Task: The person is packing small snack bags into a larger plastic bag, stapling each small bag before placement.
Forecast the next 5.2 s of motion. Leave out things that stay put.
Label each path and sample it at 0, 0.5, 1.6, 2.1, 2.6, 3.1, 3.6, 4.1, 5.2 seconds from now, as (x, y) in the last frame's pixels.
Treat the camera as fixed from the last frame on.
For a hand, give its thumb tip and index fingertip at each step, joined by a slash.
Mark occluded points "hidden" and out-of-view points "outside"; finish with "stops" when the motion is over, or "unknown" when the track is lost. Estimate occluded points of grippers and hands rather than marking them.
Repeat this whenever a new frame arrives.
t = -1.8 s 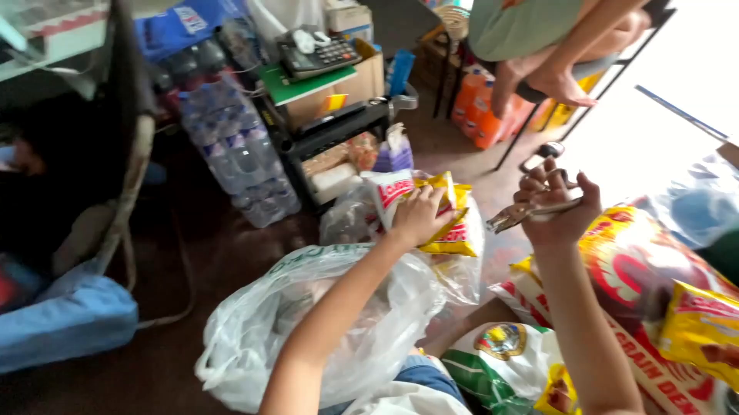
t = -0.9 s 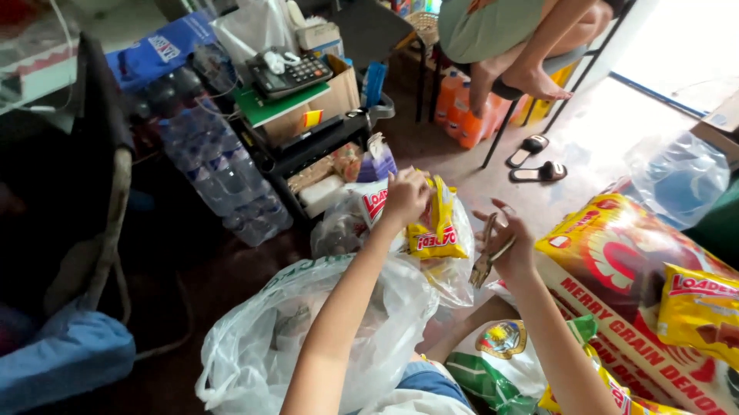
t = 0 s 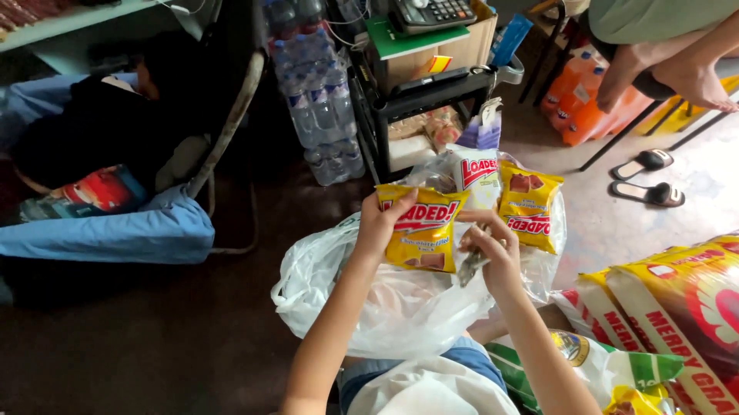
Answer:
metal plier-style stapler: (475, 258) (474, 210) (498, 208) (473, 199) (474, 197) (461, 195) (459, 196) (459, 196) (453, 194)
yellow Loaded snack bag: (421, 228) (421, 254) (427, 281) (424, 272) (429, 272) (428, 277) (428, 277) (429, 279) (424, 273)
left hand: (420, 191)/(412, 195) (403, 204)/(415, 220) (430, 249)/(436, 253) (424, 226)/(425, 236) (431, 228)/(430, 239) (424, 233)/(432, 238) (421, 233)/(433, 239) (423, 236)/(435, 240) (423, 238)/(433, 232)
right hand: (476, 230)/(463, 212) (451, 211)/(447, 226) (551, 158)/(508, 142) (510, 151)/(470, 162) (536, 157)/(472, 140) (503, 135)/(449, 141) (495, 133)/(443, 142) (493, 130)/(444, 143) (482, 133)/(440, 143)

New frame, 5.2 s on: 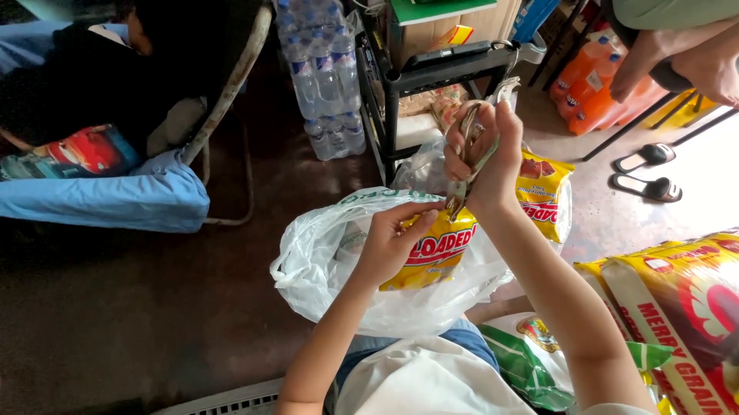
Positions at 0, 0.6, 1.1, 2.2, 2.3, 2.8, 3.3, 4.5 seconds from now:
metal plier-style stapler: (470, 167) (423, 128) (429, 87) (545, 130) (552, 145) (475, 235) (486, 237) (624, 157)
yellow Loaded snack bag: (432, 248) (418, 219) (427, 178) (435, 239) (432, 242) (413, 260) (388, 257) (379, 270)
yellow Loaded snack bag: (540, 194) (540, 194) (540, 194) (540, 194) (540, 194) (540, 194) (540, 194) (596, 134)
left hand: (434, 213)/(444, 207) (423, 103)/(418, 46) (436, 38)/(439, 16) (442, 205)/(450, 196) (438, 208)/(446, 198) (425, 225)/(424, 232) (394, 243)/(393, 235) (408, 228)/(408, 193)
right hand: (508, 103)/(460, 112) (397, 68)/(404, 74) (402, 11)/(408, 30) (597, 59)/(542, 68) (602, 80)/(550, 79) (443, 238)/(444, 243) (459, 217)/(461, 220) (580, 168)/(585, 165)

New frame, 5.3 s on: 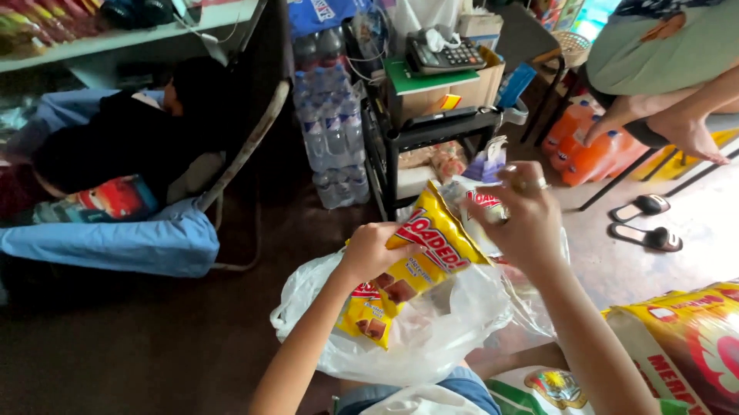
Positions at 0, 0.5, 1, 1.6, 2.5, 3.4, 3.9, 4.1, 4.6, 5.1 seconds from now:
metal plier-style stapler: (522, 181) (490, 212) (483, 218) (476, 186) (444, 192) (426, 185) (427, 186) (427, 184) (427, 179) (429, 155)
yellow Loaded snack bag: (424, 250) (414, 243) (406, 271) (404, 282) (380, 295) (395, 286) (394, 285) (394, 284) (397, 278) (414, 258)
left hand: (425, 246)/(414, 237) (412, 247)/(400, 233) (401, 211)/(389, 219) (423, 220)/(421, 243) (414, 230)/(418, 252) (400, 226)/(390, 236) (399, 227)/(389, 236) (400, 226)/(389, 235) (402, 222)/(391, 231) (405, 206)/(410, 220)
right hand: (462, 212)/(475, 196) (453, 207)/(452, 216) (451, 215)/(456, 225) (552, 144)/(500, 130) (476, 122)/(424, 136) (438, 112)/(409, 141) (436, 112)/(409, 141) (434, 111)/(409, 140) (431, 103)/(411, 135) (426, 76)/(411, 109)

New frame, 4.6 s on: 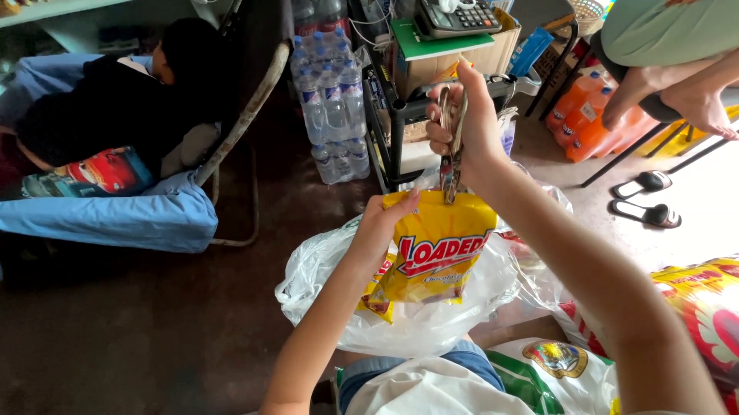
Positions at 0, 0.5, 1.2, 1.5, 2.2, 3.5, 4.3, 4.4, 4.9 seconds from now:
metal plier-style stapler: (451, 146) (459, 118) (456, 118) (431, 148) (420, 139) (458, 262) (458, 256) (479, 255) (517, 255)
yellow Loaded snack bag: (436, 248) (452, 227) (451, 233) (434, 223) (408, 224) (409, 268) (421, 277) (412, 282) (398, 257)
left hand: (421, 192)/(406, 203) (423, 176)/(427, 191) (418, 180)/(410, 192) (410, 177)/(400, 112) (424, 186)/(407, 125) (397, 212)/(401, 213) (404, 269)/(403, 266) (392, 271)/(389, 276) (372, 250)/(362, 260)
right hand: (460, 61)/(436, 98) (463, 26)/(441, 66) (460, 24)/(434, 64) (420, 82)/(409, 99) (420, 79)/(411, 100) (413, 249)/(420, 252) (441, 269)/(452, 259) (452, 270)/(465, 252) (487, 254)/(497, 252)

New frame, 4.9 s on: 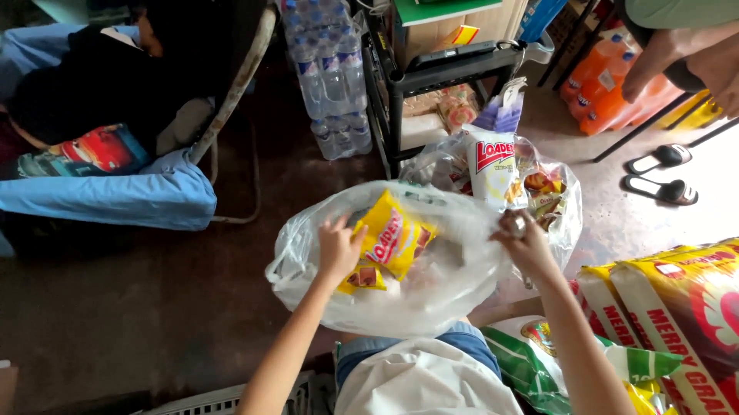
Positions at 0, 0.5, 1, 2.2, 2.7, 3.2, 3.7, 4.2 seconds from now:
metal plier-style stapler: (518, 233) (551, 252) (552, 224) (540, 203) (530, 197) (638, 115) (524, 26) (499, 39)
yellow Loaded snack bag: (393, 235) (400, 240) (396, 221) stops
white Loaded snack bag: (494, 167) (494, 167) (494, 167) (502, 139) (461, 143) (440, 161) (435, 178) (433, 193)
left hand: (369, 227)/(360, 236) (388, 248)/(372, 235) (388, 287)/(370, 239) (411, 217)/(406, 187) (429, 83)/(426, 91) (418, 80)/(415, 111) (431, 105)/(438, 112) (438, 119)/(446, 107)
right hand: (487, 232)/(498, 229) (527, 234)/(523, 230) (547, 182)/(542, 192) (539, 173)/(542, 188) (514, 186)/(519, 208) outside/(723, 33) outside outside

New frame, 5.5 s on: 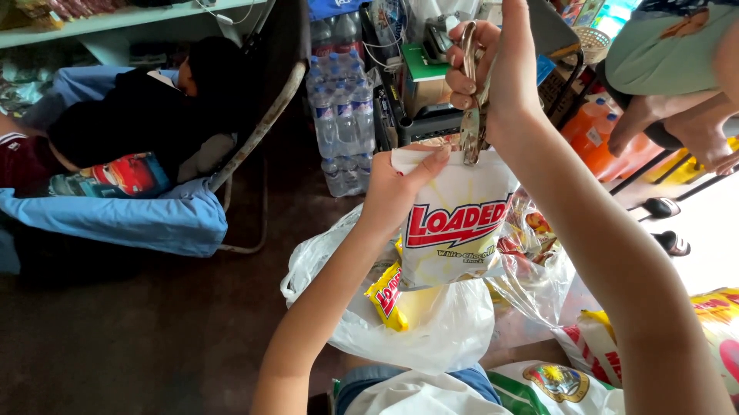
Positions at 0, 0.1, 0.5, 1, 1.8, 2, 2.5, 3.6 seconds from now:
metal plier-style stapler: (473, 98) (474, 98) (474, 96) (472, 95) (446, 88) (436, 89) (448, 76) (572, 174)
white Loaded snack bag: (454, 218) (455, 217) (455, 216) (453, 215) (447, 199) (433, 205) (436, 184) (372, 246)
left hand: (445, 151)/(453, 155) (446, 152)/(452, 156) (446, 150)/(451, 157) (442, 149)/(448, 154) (494, 80)/(440, 4) (462, 39)/outside (428, 159)/(390, 174) (363, 214)/(368, 204)
right hand: outside/(459, 40) outside/(460, 40) outside/(459, 37) outside/(461, 36) (440, 23)/(446, 55) (435, 46)/(434, 51) outside/(449, 14) (618, 123)/(574, 128)

